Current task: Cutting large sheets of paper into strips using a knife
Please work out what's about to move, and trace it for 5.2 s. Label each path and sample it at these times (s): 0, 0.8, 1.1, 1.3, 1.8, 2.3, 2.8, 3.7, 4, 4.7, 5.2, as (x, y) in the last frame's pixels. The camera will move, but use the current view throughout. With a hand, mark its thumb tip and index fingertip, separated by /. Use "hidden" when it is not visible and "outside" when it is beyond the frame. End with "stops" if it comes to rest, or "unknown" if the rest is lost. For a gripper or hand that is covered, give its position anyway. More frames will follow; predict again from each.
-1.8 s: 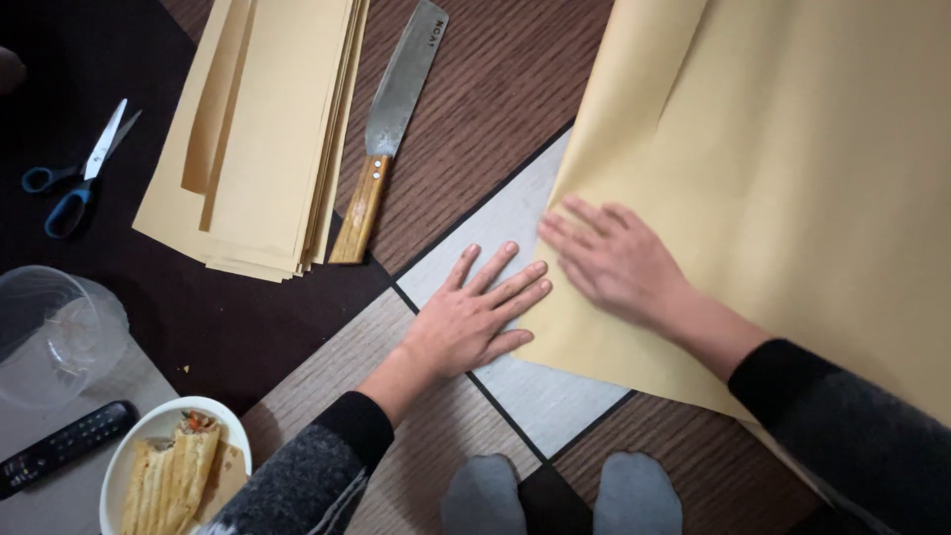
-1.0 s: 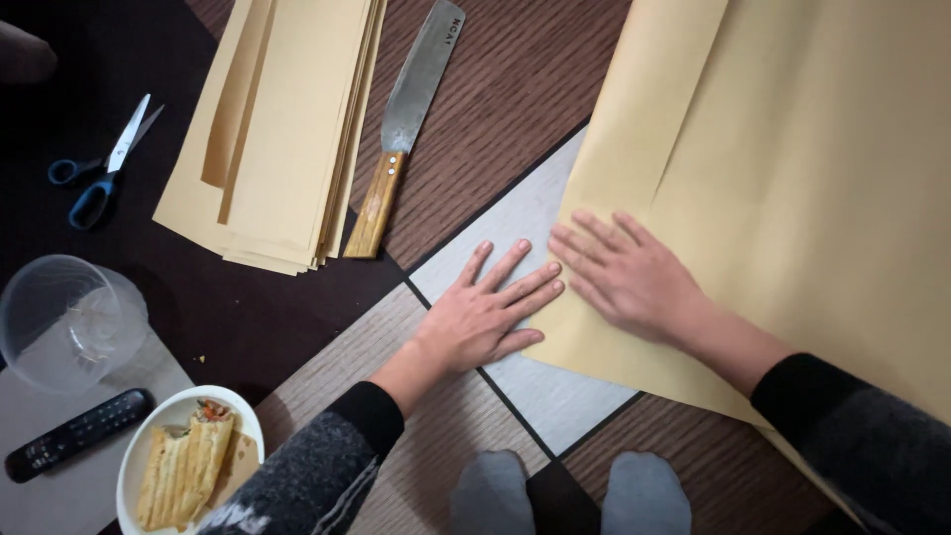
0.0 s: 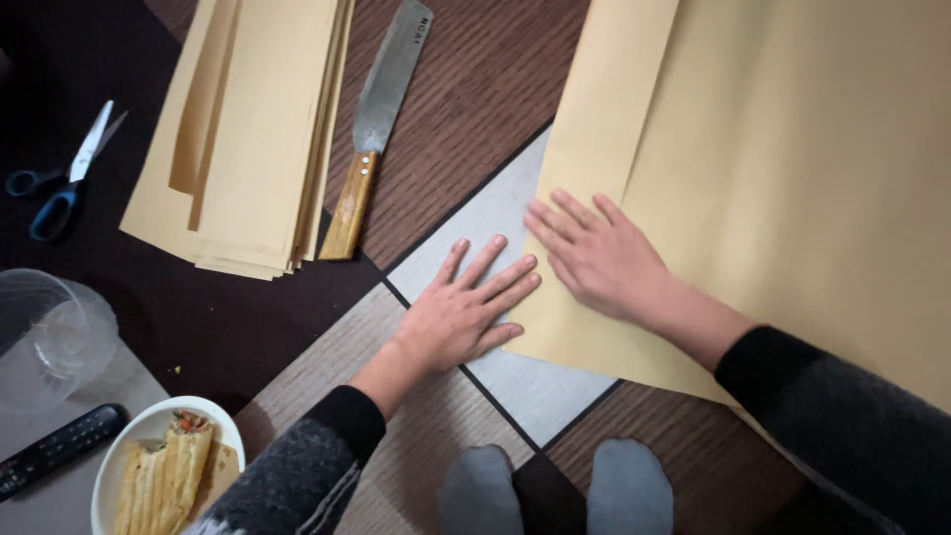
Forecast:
large yellow paper sheet: (765, 186) (754, 192) (751, 198) (753, 199) (769, 198) (756, 183) (741, 182) (748, 179) (745, 167) (729, 150) (727, 146)
left hand: (522, 332)/(540, 276) (508, 288)/(549, 255) (488, 346)/(542, 314) (480, 381)/(534, 347) (494, 435)/(522, 381) (520, 309)/(532, 262) (518, 314)/(530, 256) (518, 310)/(532, 253) (514, 310)/(529, 255) (512, 304)/(524, 249) (513, 301)/(525, 248)
right hand: (553, 257)/(528, 216) (550, 229)/(530, 197) (548, 234)/(529, 202) (546, 236)/(529, 204) (532, 269)/(523, 220) (536, 261)/(519, 223) (534, 234)/(521, 200) (526, 262)/(521, 217) (534, 232)/(524, 196) (535, 127)/(532, 97) (527, 174)/(527, 130)

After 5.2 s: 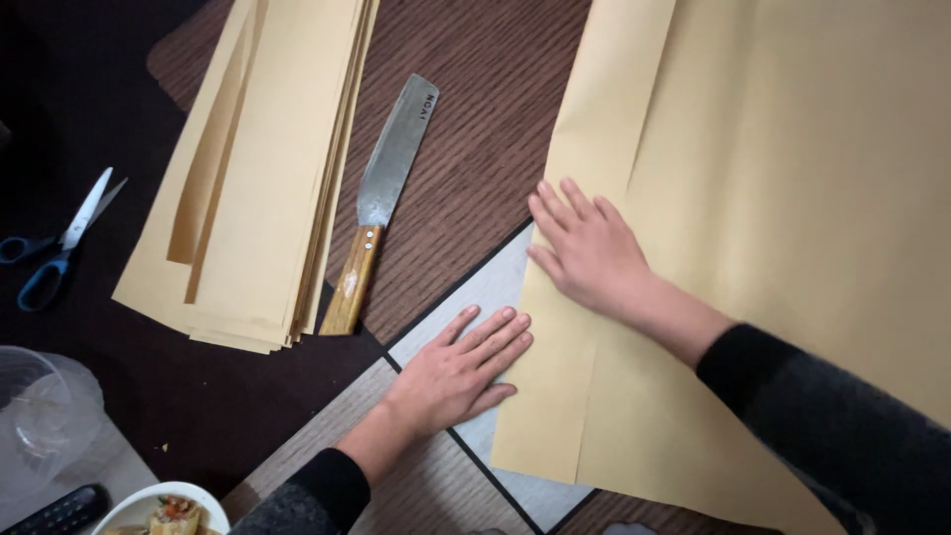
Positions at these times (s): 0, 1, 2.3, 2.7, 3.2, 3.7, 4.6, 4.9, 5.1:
large yellow paper sheet: (750, 238) (757, 246) (751, 203) (746, 202) (750, 199) (751, 189) (754, 176) stops
left hand: (518, 392)/(531, 333) (536, 290)/(554, 238) (534, 299)/(552, 247) (529, 297)/(542, 245) (531, 295)/(544, 243) stops
right hand: (533, 249)/(534, 201) (562, 221)/(550, 188) (564, 179)/(560, 144) (566, 130)/(566, 92) (555, 106)/(573, 59) (552, 110)/(576, 62) (547, 57)/(579, 15) (547, 55)/(578, 16) (561, 23)/outside

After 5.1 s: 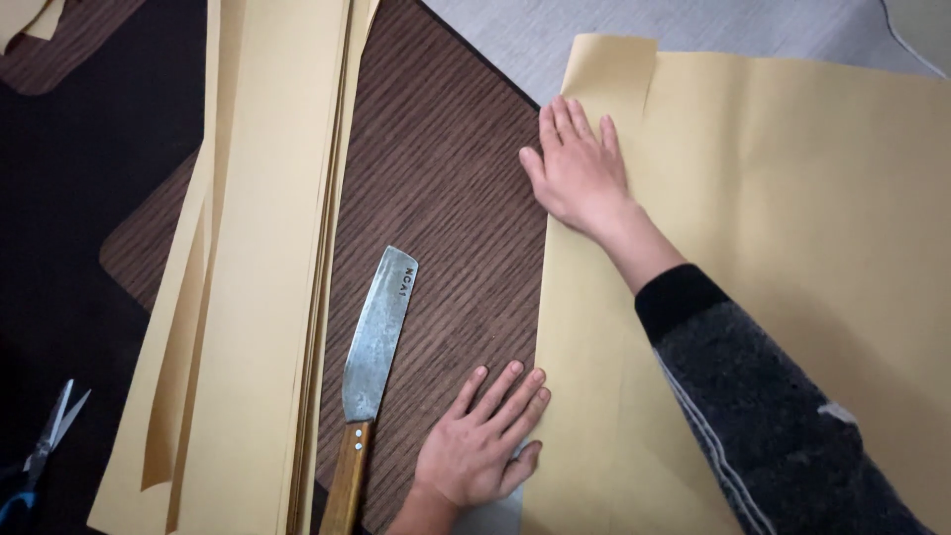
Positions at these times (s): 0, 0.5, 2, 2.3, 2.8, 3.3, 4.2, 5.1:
wooden-handled knife: (364, 394) (364, 394) (364, 394) (364, 394) (364, 394) (364, 394) (364, 394) (400, 458)
large yellow paper sheet: (750, 312) (748, 301) (752, 320) (765, 325) (764, 335) (762, 333) (740, 315) (740, 315)
left hand: (537, 445)/(545, 387) (541, 441)/(546, 383) (537, 459)/(545, 402) (542, 455)/(541, 404) outside/(555, 466) outside outside/(515, 522) (421, 525)/(377, 471)
right hand: (527, 151)/(550, 106) (526, 105)/(546, 68) (496, 287)/(525, 224) (498, 369)/(515, 298) (499, 374)/(511, 306) (514, 364)/(524, 298) (557, 413)/(556, 352) (551, 416)/(542, 359)

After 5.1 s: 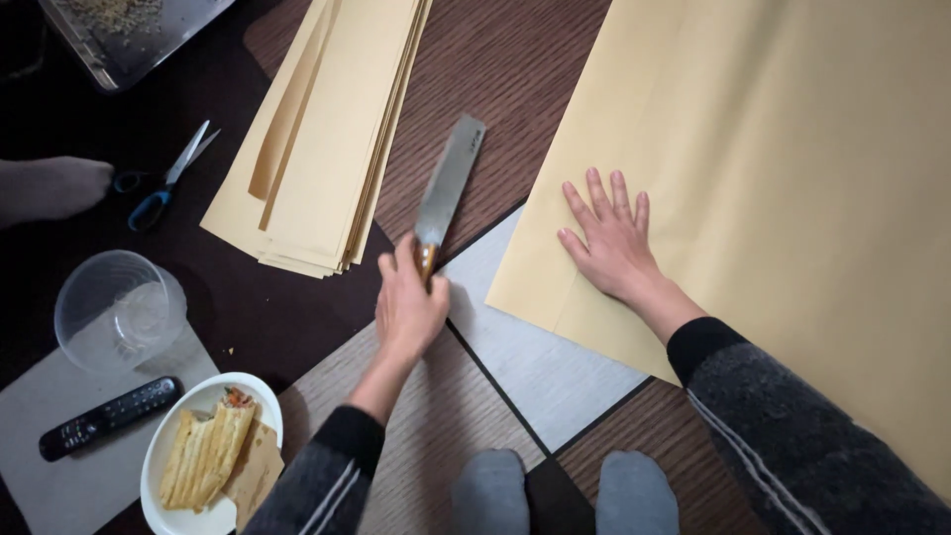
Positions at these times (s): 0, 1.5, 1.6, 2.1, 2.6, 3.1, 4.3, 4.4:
wooden-handled knife: (434, 223) (477, 402) (472, 398) (463, 384) (462, 384) (461, 383) (461, 369) (464, 365)
left hand: (438, 283)/(412, 236) (471, 441)/(454, 412) (467, 438)/(448, 411) (463, 424)/(445, 402) (462, 425)/(443, 400) (460, 423)/(441, 398) (460, 408)/(442, 385) (463, 402)/(446, 379)

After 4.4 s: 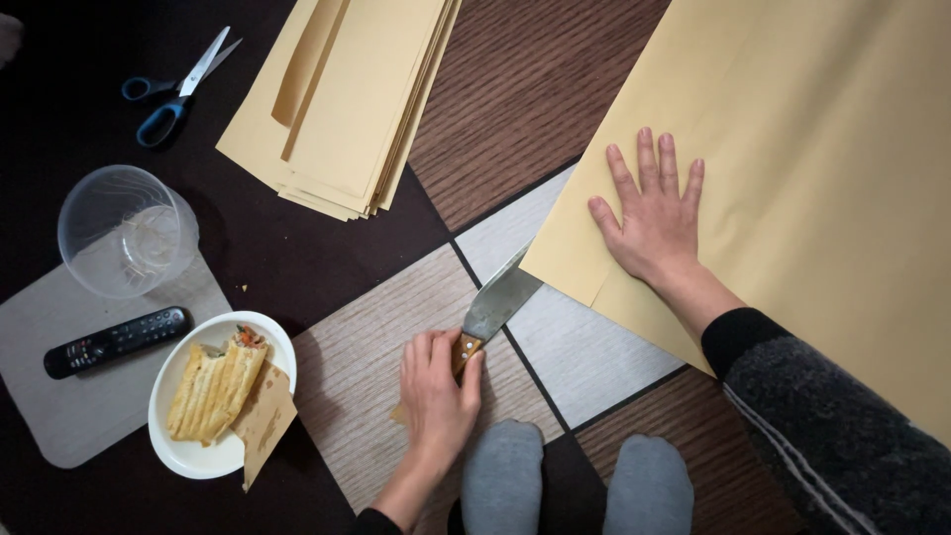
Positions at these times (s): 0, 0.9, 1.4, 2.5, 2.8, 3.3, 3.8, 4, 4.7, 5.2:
wooden-handled knife: (483, 318) (486, 338) (490, 326) (500, 294) (503, 279) (509, 264) (498, 266) (498, 266) (494, 277) (495, 275)
left hand: (478, 354)/(461, 329) (479, 376)/(460, 349) (485, 362)/(468, 340) (492, 329)/(477, 307) (499, 317)/(483, 294) (524, 311)/(518, 270) (553, 336)/(554, 304) (554, 341)/(551, 306) (481, 314)/(465, 283) (481, 311)/(464, 281)
right hand: (594, 203)/(616, 147) (589, 234)/(608, 178) (589, 237)/(620, 178) (591, 242)/(623, 183) (587, 240)/(617, 185) (588, 242)/(616, 187) (608, 139)/(627, 99) (613, 113)/(628, 69) (621, 109)/(634, 63) (624, 107)/(639, 57)

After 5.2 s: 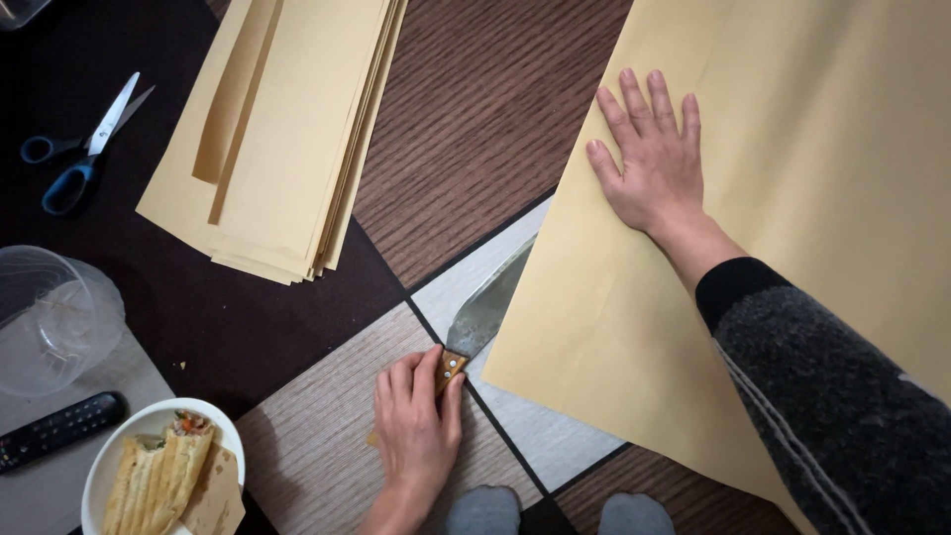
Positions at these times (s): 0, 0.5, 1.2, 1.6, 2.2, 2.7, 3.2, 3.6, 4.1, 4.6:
wooden-handled knife: (470, 334) (473, 319) (486, 287) (491, 265) (494, 285) (483, 289) (482, 284) (480, 285) (489, 266) (499, 242)
left hand: (457, 378)/(436, 345) (465, 364)/(442, 332) (475, 331)/(455, 300) (481, 307)/(459, 278) (483, 326)/(460, 296) (474, 334)/(452, 301) (473, 329)/(450, 298) (474, 328)/(450, 298) (483, 308)/(458, 278) (490, 283)/(468, 253)
right hand: (594, 145)/(606, 89) (596, 143)/(606, 91) (600, 145)/(616, 88) (600, 144)/(619, 86) (589, 171)/(611, 110) (587, 102)/(599, 80) (588, 97)/(607, 40) (590, 94)/(609, 36) stops

